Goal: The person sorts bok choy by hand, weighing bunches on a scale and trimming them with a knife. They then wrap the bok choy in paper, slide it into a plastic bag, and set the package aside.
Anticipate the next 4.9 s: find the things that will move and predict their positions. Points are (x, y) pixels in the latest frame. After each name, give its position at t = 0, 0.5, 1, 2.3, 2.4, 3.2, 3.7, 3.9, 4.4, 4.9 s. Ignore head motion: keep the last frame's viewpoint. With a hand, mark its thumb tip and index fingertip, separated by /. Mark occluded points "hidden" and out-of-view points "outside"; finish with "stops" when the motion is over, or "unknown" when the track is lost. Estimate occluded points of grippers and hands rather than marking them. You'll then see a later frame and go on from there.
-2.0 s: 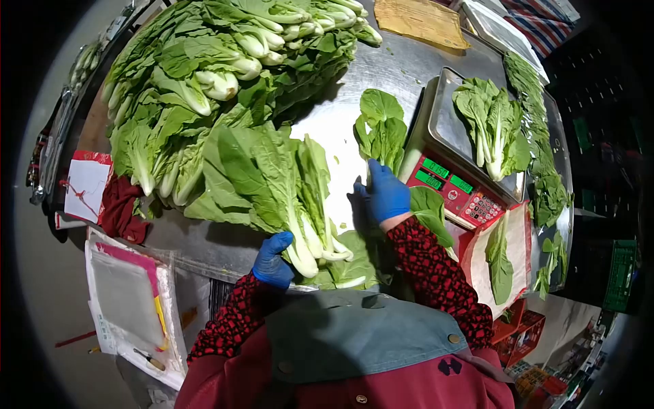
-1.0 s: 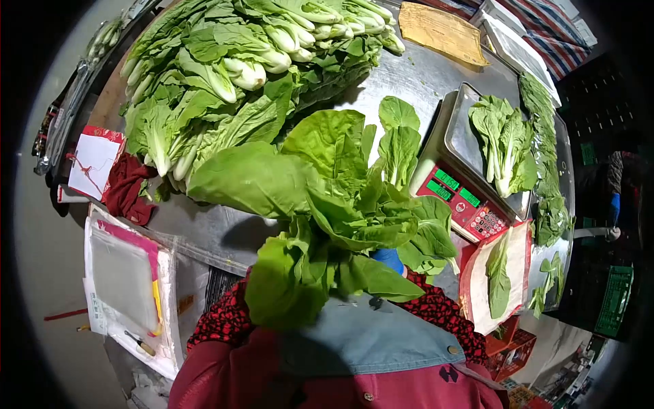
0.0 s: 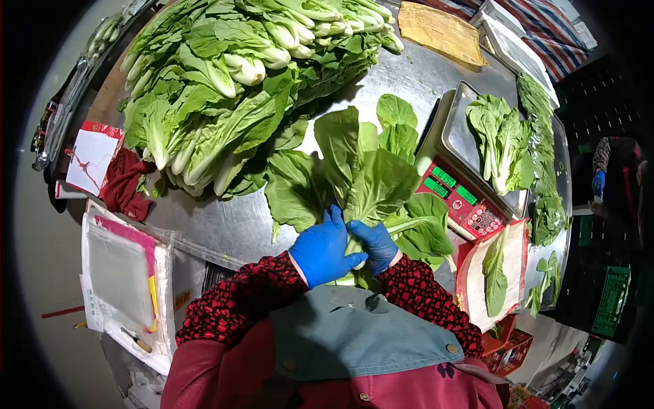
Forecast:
bunch of bok choy: (363, 184) (428, 167) (557, 158) (508, 148) stops
bunch of loose bok choy leaves: (399, 133) (399, 133) (399, 133) (383, 200) (373, 189) (324, 191) (359, 117) (347, 129) (348, 252) (394, 244)
left hand: (365, 260)/(337, 214) (348, 224)/(347, 198) (288, 226)/(280, 204) (331, 211)/(325, 171) (317, 210)/(310, 173) (338, 230)/(335, 226) (323, 278)/(331, 239) (326, 264)/(328, 216) (327, 251)/(349, 228) (404, 240)/(411, 227)
right hand: (351, 225)/(343, 210) (449, 207)/(417, 187) (547, 168)/(547, 173) (400, 237)/(411, 202) (398, 210)/(409, 174) (340, 222)/(336, 190) (384, 141)/(383, 115) (368, 152)/(362, 128) (371, 281)/(367, 239) (401, 262)/(428, 218)

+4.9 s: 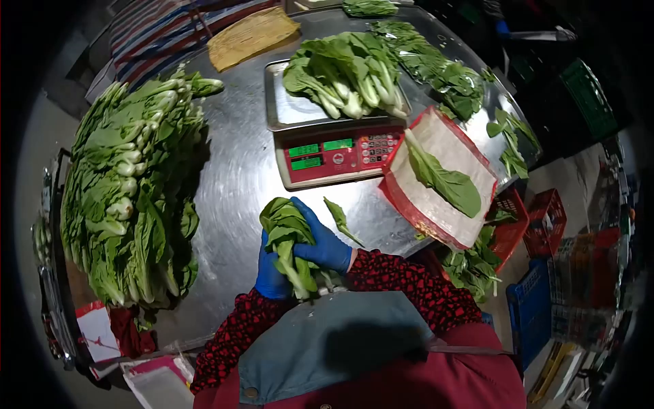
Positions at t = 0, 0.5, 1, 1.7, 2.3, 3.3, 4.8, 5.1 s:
bunch of bok choy: (349, 74) (349, 74) (349, 74) (349, 74) (349, 74) (349, 74) (299, 133) (245, 149)
red and white wrapping sheet: (439, 179) (439, 179) (444, 174) (296, 141) (272, 204) stops
bunch of loose bok choy leaves: (289, 240) (537, 226) (466, 251) stops
left hand: (281, 234)/(289, 217) (513, 237)/(530, 190) (395, 176)/(385, 175) (192, 261)/(188, 251) (199, 302)/(187, 295) (271, 80)/(268, 89) (243, 124)/(252, 111) (239, 219)/(204, 175)
right hand: (293, 252)/(296, 198) (549, 245)/(554, 229) (455, 197)/(479, 169) (502, 197)/(515, 185) (387, 112)/(391, 103) (397, 63)/(397, 71) (327, 117)/(309, 104) (274, 211)/(250, 190)

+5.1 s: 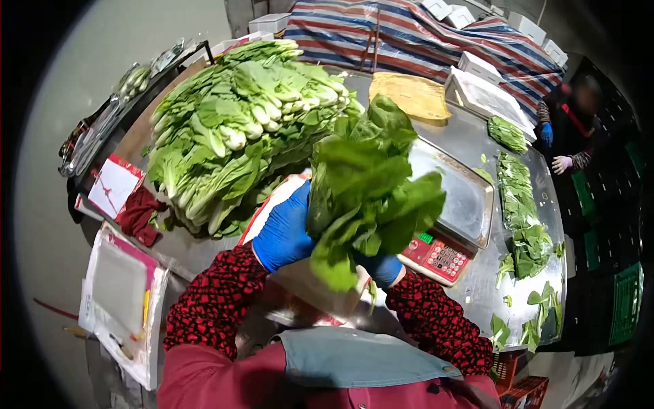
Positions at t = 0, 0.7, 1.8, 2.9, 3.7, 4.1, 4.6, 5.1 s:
bunch of bok choy: (368, 189) (317, 240) (345, 243) hidden hidden hidden hidden hidden
red and white wrapping sheet: (291, 240) (291, 240) (300, 279) (363, 317) (146, 345) (113, 321) (97, 317) (83, 313)
left hand: (340, 235)/(341, 187) (307, 259)/(278, 221) (314, 259)/(324, 251) (335, 300)/(348, 262) (213, 341)/(211, 318) (128, 296)/(126, 297) (123, 294)/(125, 294) (127, 297)/(129, 297)
right hand: (358, 248)/(353, 221) (312, 285)/(318, 277) (310, 268)/(308, 262) (303, 283)/(305, 281) (256, 354)/(237, 319) (206, 336)/(188, 304) unknown

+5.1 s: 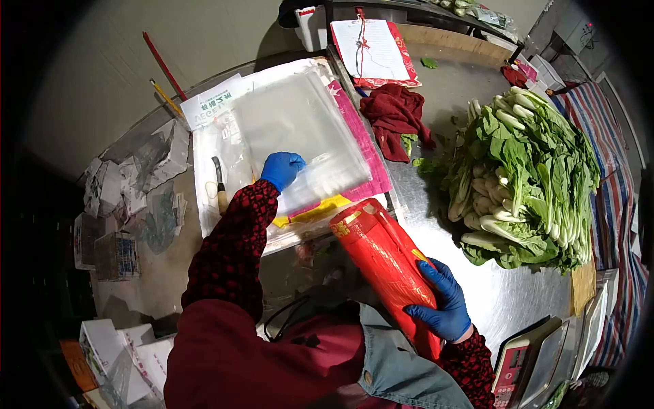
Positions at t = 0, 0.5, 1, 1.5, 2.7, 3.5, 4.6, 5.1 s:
bunch of bok choy: hidden hidden hidden hidden hidden hidden (567, 360) (555, 370)
red and white wrapping sheet: (388, 274) (365, 253) (353, 239) (349, 227) (385, 214) (487, 260) (543, 335) (552, 340)
clear plastic bag: (301, 138) (300, 136) (300, 133) (298, 133) (301, 132) (523, 217) (551, 357) (551, 367)
left hand: (301, 166)/(302, 165) (303, 170)/(300, 166) (303, 170)/(301, 168) (300, 169)/(303, 170) (333, 164)/(332, 160) (485, 293)/(479, 240) (554, 321)/(543, 334) (556, 343)/(543, 357)
right hand: (407, 312)/(420, 264) (387, 296)/(394, 245) (375, 273)/(379, 227) (365, 251)/(371, 205) (397, 254)/(391, 217) (486, 307)/(524, 298) (563, 380)/(570, 366) (563, 374)/(565, 367)

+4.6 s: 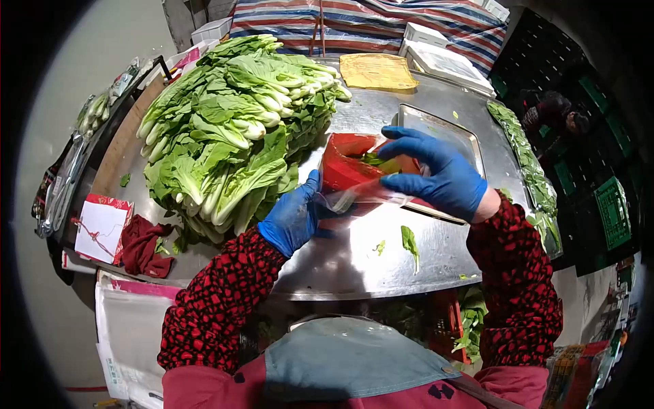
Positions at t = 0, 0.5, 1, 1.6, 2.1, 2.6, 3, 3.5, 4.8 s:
bunch of bok choy: (372, 160) (366, 192) (359, 228) (362, 181) (348, 224) (348, 224) (348, 227) (343, 230) (331, 251)
red and white wrapping sheet: (360, 169) (375, 154) (366, 154) (538, 163) (506, 212) stops
clear plastic bag: (353, 189) (370, 190) (365, 209) (370, 172) (359, 231) (352, 241) (349, 248) (343, 248) (332, 265)
left hand: (317, 171)/(343, 179) (337, 177)/(349, 201) (294, 211)/(290, 193) (344, 149)/(342, 150) (325, 281)/(333, 277) (334, 297)/(323, 301) (325, 295)/(328, 300) (313, 291)/(316, 298) (281, 319)/(279, 307)
right hand: (390, 177)/(383, 153) (402, 161)/(401, 149) (379, 170)/(373, 167) (567, 213)/(559, 205) (446, 247)/(438, 251) (412, 276)/(408, 272) (347, 310)/(344, 301) (348, 337)/(351, 331) (433, 360)/(433, 348)

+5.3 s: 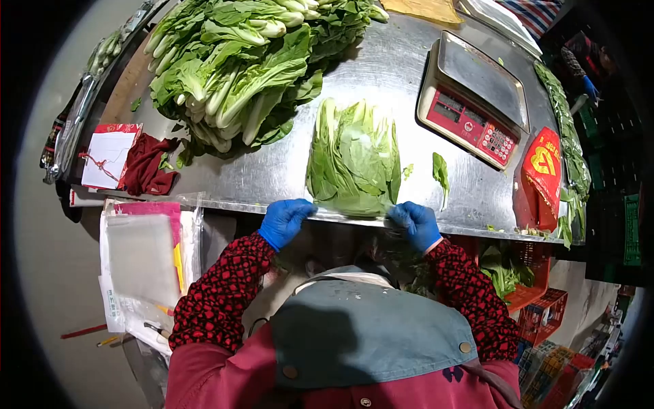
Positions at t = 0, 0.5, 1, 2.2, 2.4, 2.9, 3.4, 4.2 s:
bunch of bok choy: (354, 158) (354, 157) (355, 154) (441, 177) (443, 175) (546, 173) (607, 198) hidden
clear plastic bag: (354, 164) (354, 160) (356, 157) (440, 180) (443, 178) (546, 175) (607, 198) hidden
left hand: (312, 213)/(316, 212) (315, 180)/(301, 188) (315, 180)/(298, 180) (329, 185)/(325, 180) (329, 185)/(327, 180) (334, 187)/(327, 184) (342, 179)/(334, 180) (324, 184)/(321, 179)
right hand: (395, 214)/(393, 214) (397, 184)/(404, 192) (377, 168)/(377, 173) (480, 189)/(462, 183) (485, 181)/(465, 179) (573, 179)/(562, 170) (608, 208)/(600, 206) (468, 100)/(460, 99)

